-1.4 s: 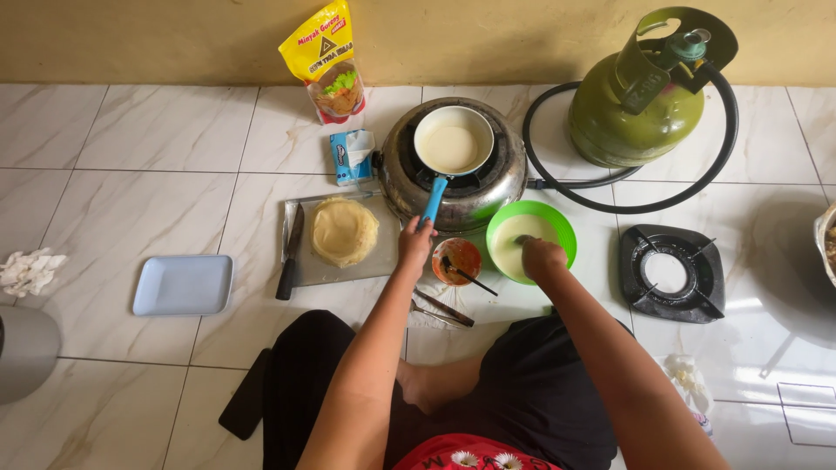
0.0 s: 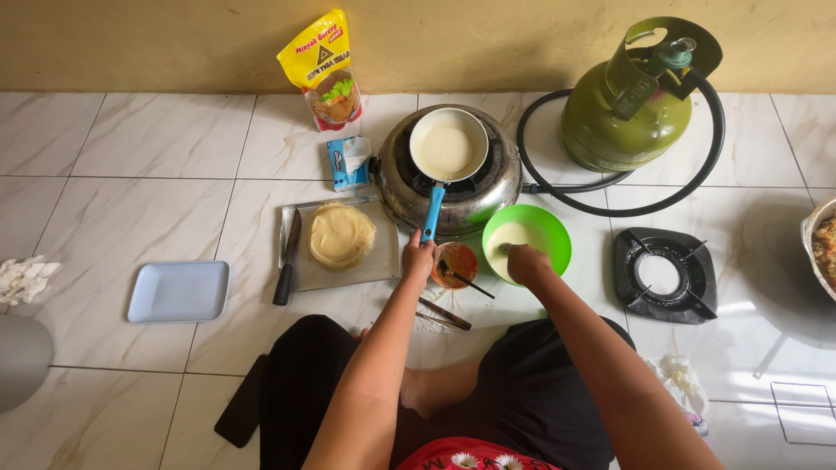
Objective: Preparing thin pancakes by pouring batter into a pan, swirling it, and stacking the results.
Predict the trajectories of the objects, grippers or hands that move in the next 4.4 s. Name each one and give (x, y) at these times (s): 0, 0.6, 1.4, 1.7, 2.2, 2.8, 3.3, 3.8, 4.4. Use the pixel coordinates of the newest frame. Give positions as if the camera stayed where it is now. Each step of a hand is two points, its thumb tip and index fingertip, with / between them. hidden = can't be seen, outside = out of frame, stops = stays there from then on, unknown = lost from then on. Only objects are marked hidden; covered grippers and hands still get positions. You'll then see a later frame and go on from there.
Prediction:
left hand: (435, 240)/(423, 228) (435, 244)/(426, 234) (433, 238)/(430, 236) (422, 227)/(429, 233) (424, 224)/(431, 230) (412, 223)/(419, 224) (409, 214)/(418, 216) (407, 195)/(417, 204) (407, 195)/(415, 200)

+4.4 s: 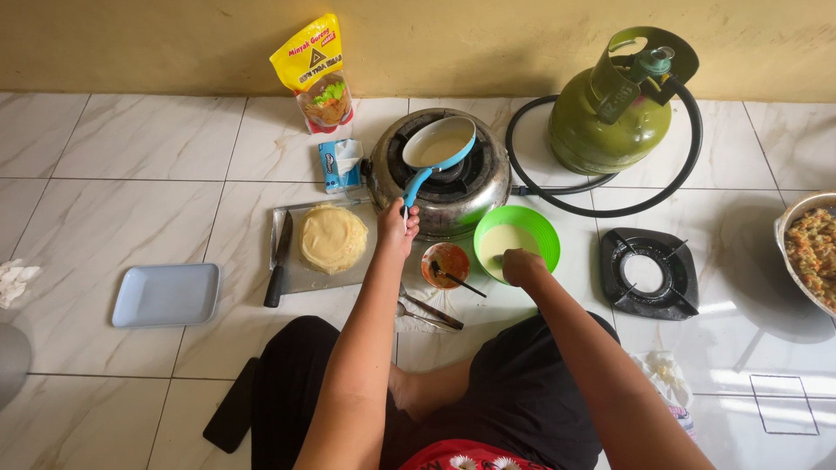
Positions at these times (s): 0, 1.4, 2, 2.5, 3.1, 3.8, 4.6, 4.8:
small frying pan with blue handle: (438, 149) (447, 151) (457, 146) (463, 147) (455, 152) (436, 150) stops
left hand: (398, 196)/(407, 201) (445, 196)/(450, 206) (451, 208)/(458, 214) (449, 211)/(457, 216) (449, 215)/(457, 222) (441, 219)/(445, 230) (442, 222)/(445, 232) (438, 226)/(441, 235)

